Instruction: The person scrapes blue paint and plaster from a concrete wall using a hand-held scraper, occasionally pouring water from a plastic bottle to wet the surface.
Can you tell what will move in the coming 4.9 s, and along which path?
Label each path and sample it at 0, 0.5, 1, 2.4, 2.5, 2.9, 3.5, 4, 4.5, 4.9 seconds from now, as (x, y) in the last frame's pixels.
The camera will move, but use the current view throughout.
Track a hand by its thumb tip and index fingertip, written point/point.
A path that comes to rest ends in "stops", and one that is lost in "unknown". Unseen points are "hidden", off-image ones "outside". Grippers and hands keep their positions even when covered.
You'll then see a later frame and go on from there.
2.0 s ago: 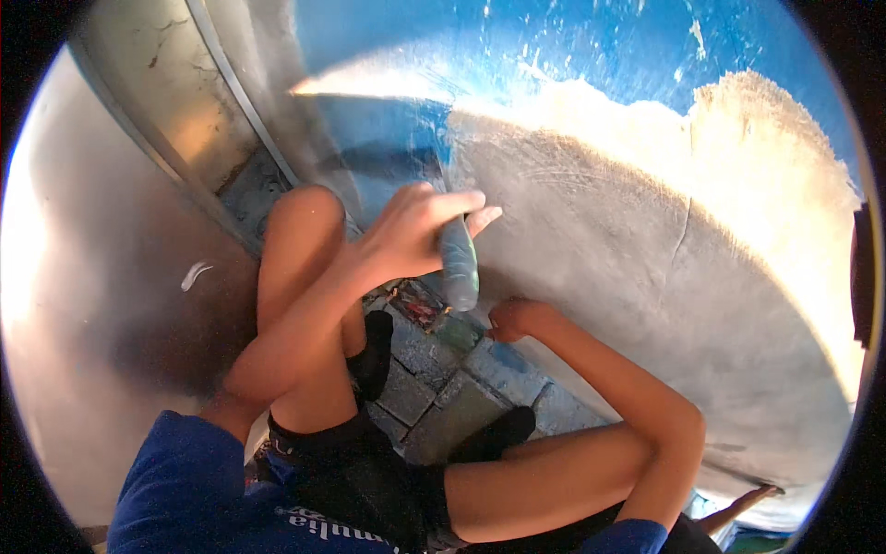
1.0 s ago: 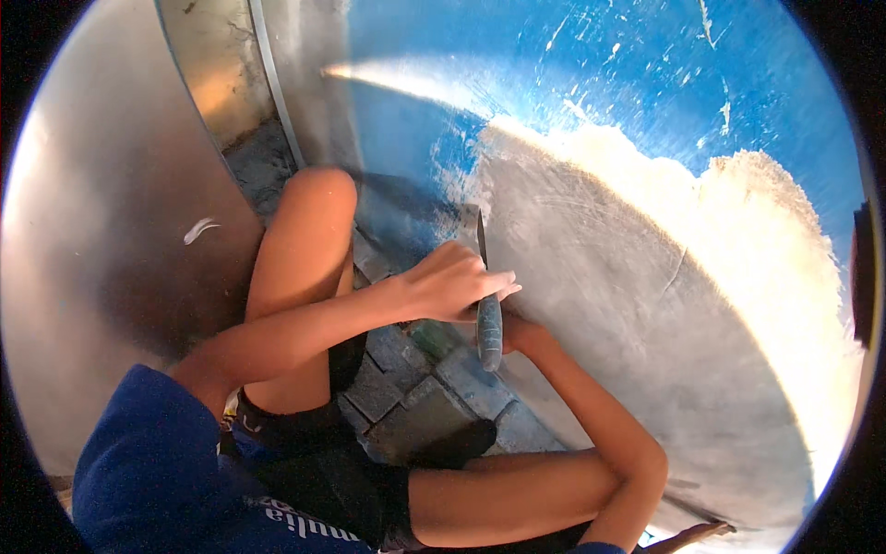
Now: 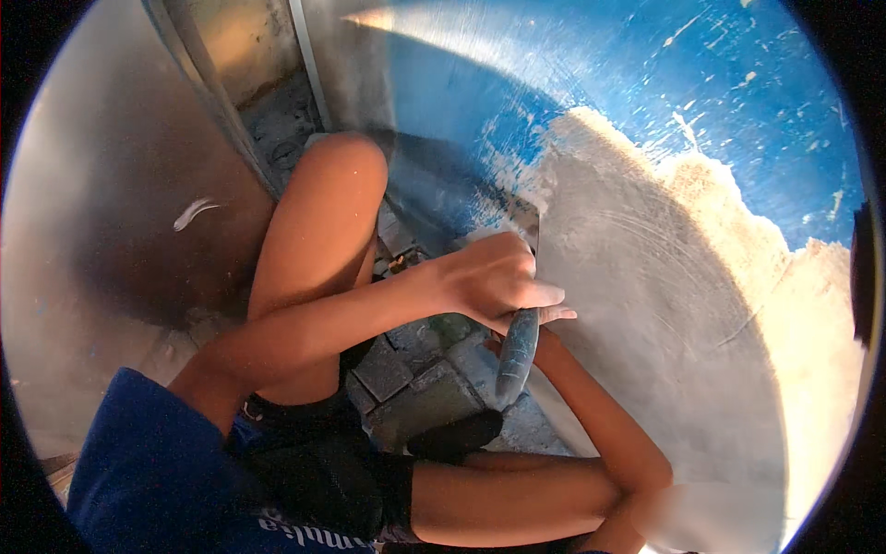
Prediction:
scraper with gray and green handle: (526, 313) (515, 212) (479, 196) (485, 232) (490, 244) (475, 243) (481, 240) (483, 233) (480, 287) (498, 296)
left hand: (558, 319)/(517, 301) (553, 202)/(516, 231) (525, 165)/(514, 214) (541, 223)/(518, 245) (547, 231)/(520, 251) (533, 223)/(510, 250) (535, 218)/(504, 243) (536, 215)/(508, 238) (547, 248)/(512, 261) (548, 286)/(526, 281)
right hand: (494, 340)/(498, 333) (481, 332)/(492, 328) (482, 338)/(495, 335) (481, 341)/(501, 341) (479, 341)/(500, 340) (479, 338)/(497, 340) (486, 339)/(505, 342) (494, 347)/(510, 345) (490, 349)/(509, 348) (490, 351)/(507, 351)

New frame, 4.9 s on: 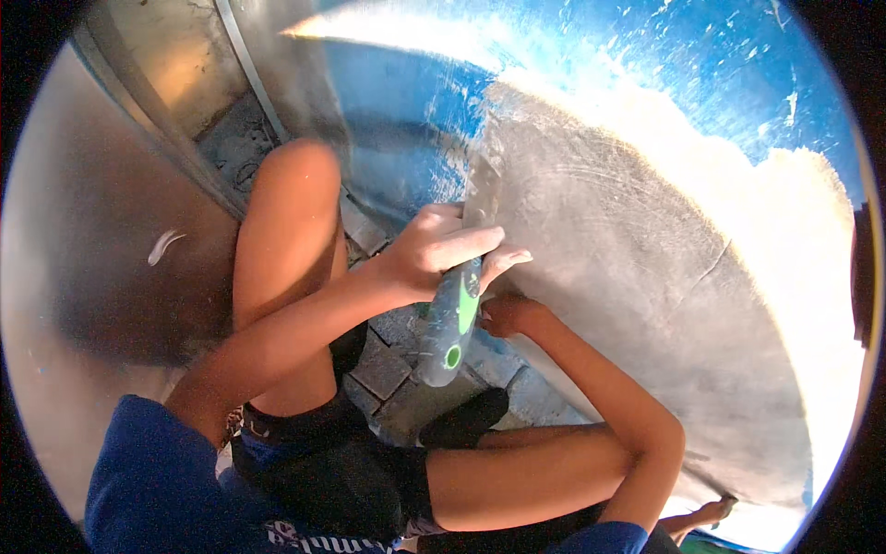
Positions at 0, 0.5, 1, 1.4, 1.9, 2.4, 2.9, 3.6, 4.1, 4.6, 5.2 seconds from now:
scraper with gray and green handle: (464, 271) (482, 270) (482, 279) (481, 259) (500, 274) (487, 272) (498, 285) (473, 275) (462, 155) (418, 112) (420, 132)
left hand: (513, 252)/(489, 251) (525, 252)/(498, 255) (532, 256)/(505, 257) (516, 244)/(494, 245) (536, 256)/(516, 260) (519, 265)/(496, 260) (516, 295)/(489, 286) (471, 307)/(459, 284) (499, 151)/(470, 173) (449, 58)/(440, 116) (452, 96)/(444, 136)
right hand: (482, 329)/(499, 327) (482, 326)/(495, 327) (487, 324)/(487, 319) (482, 326)/(483, 319) (486, 326)/(486, 314) (481, 324)/(487, 315) (497, 325)/(497, 315) (482, 324)/(505, 325) (486, 328)/(500, 323) stops

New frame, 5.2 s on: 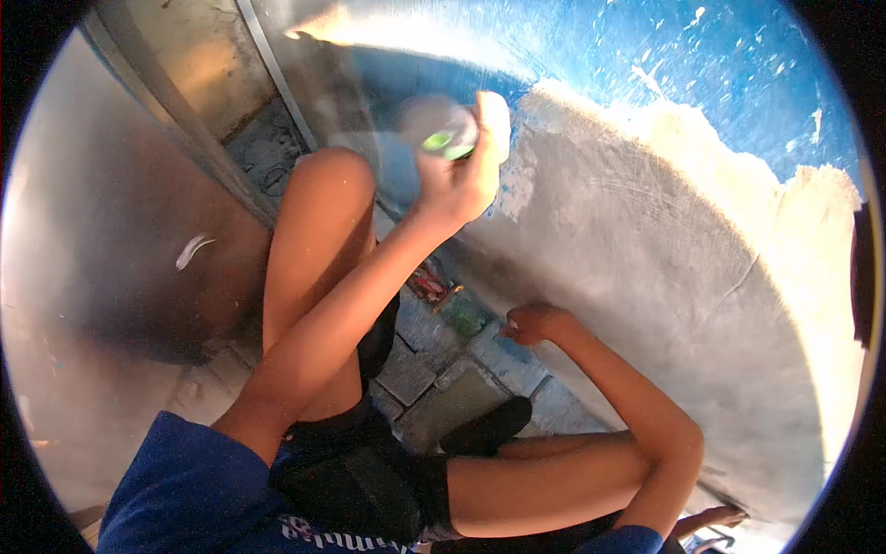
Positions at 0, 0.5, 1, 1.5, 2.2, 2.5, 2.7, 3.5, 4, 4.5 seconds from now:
scraper with gray and green handle: (454, 138) (450, 151) (475, 160) (477, 180) (469, 193) (457, 171) (455, 170) (453, 163) (454, 159) (472, 174)
left hand: (487, 103)/(478, 143) (493, 125)/(499, 153) (512, 139)/(508, 173) (526, 167)/(514, 183) (514, 175)/(503, 188) (497, 154)/(489, 185) (494, 142)/(487, 181) (499, 139)/(493, 174) (501, 135)/(497, 170) (517, 149)/(512, 182)

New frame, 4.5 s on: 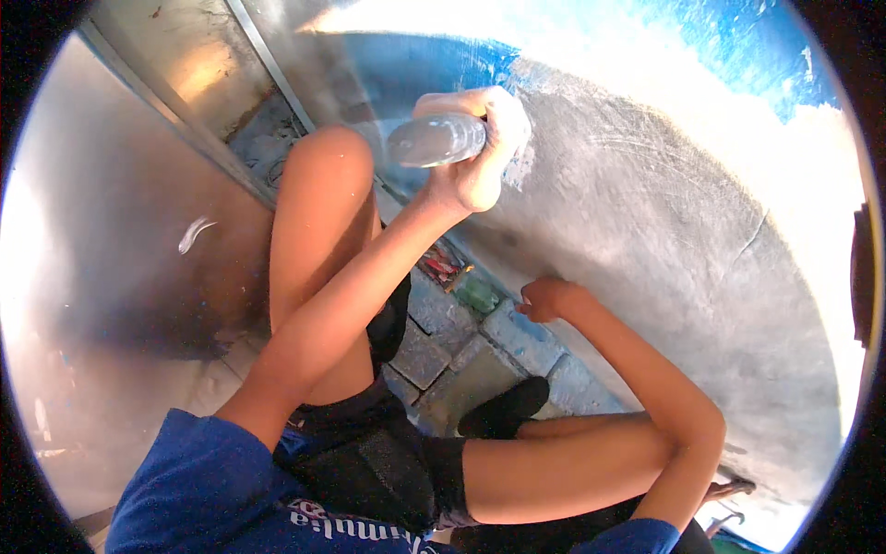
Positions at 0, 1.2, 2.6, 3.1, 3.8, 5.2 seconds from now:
scraper with gray and green handle: (462, 137) (497, 216) (503, 283) (507, 299) (462, 290) hidden
left hand: (506, 108)/(506, 143) (554, 224)/(515, 206) (514, 304)/(498, 275) (492, 320)/(488, 294) (458, 301)/(463, 281) (490, 383)/(498, 356)
right hand: (519, 315)/(537, 310) (517, 310)/(534, 306) (523, 304)/(526, 296) (531, 317)/(538, 308) (474, 333)/(489, 301) (425, 365)/(452, 345)

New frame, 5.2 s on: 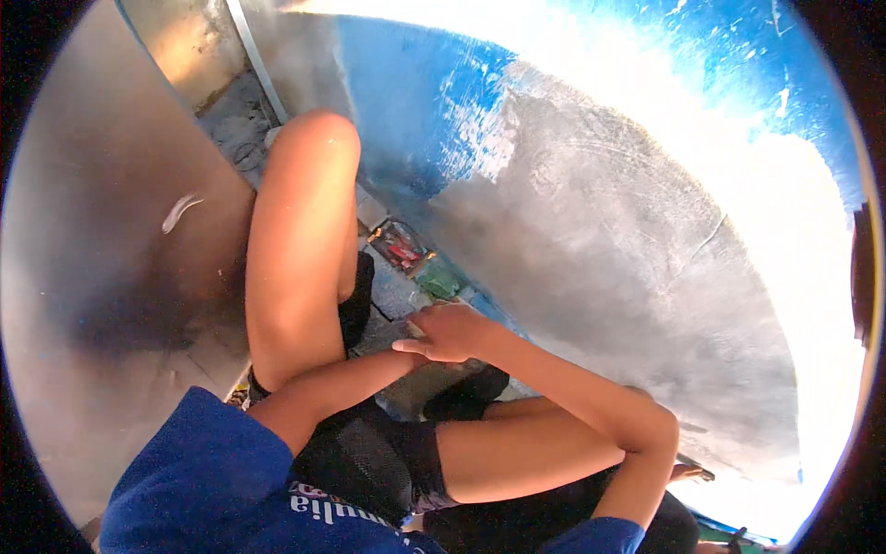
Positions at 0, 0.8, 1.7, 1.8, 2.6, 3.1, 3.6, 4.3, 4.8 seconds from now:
scraper with gray and green handle: hidden (453, 342) (446, 341) (442, 330) stops
left hand: (450, 369)/(457, 342) (455, 367)/(452, 337) (456, 364)/(439, 332) (454, 351)/(434, 322) stops
right hand: (395, 349)/(418, 329) (441, 317)/(458, 308) (430, 306)/(443, 288) (424, 300)/(438, 280) (391, 297)/(404, 275) (390, 298)/(397, 267) (397, 295)/(397, 258) (404, 299)/(412, 279) (405, 307)/(413, 281)

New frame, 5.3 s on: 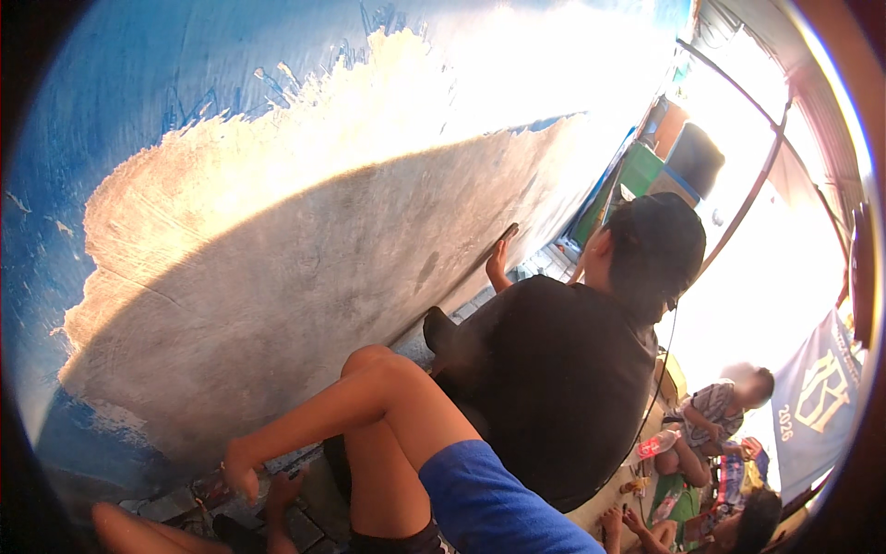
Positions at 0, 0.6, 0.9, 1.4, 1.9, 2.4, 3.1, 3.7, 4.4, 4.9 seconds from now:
scraper with gray and green handle: (289, 475) (287, 476) (287, 478) (286, 480) (281, 477) (273, 470) (217, 454) (96, 485) (120, 479) (114, 486)
left hand: (305, 470)/(287, 481) (303, 471)/(284, 481) (302, 475)/(286, 482) (300, 478)/(282, 483) (321, 464)/(302, 460) (337, 498)/(296, 485) (246, 458)/(214, 462) (78, 451)/(104, 475) (109, 450)/(120, 473) (108, 449)/(113, 477)
right hand: (251, 510)/(240, 494) (250, 509)/(242, 492) (249, 509)/(241, 491) (253, 507)/(225, 493) (262, 498)/(257, 479) (168, 464)/(177, 454) (209, 411)/(218, 401) (213, 439)/(224, 425) (213, 453)/(224, 434) unknown

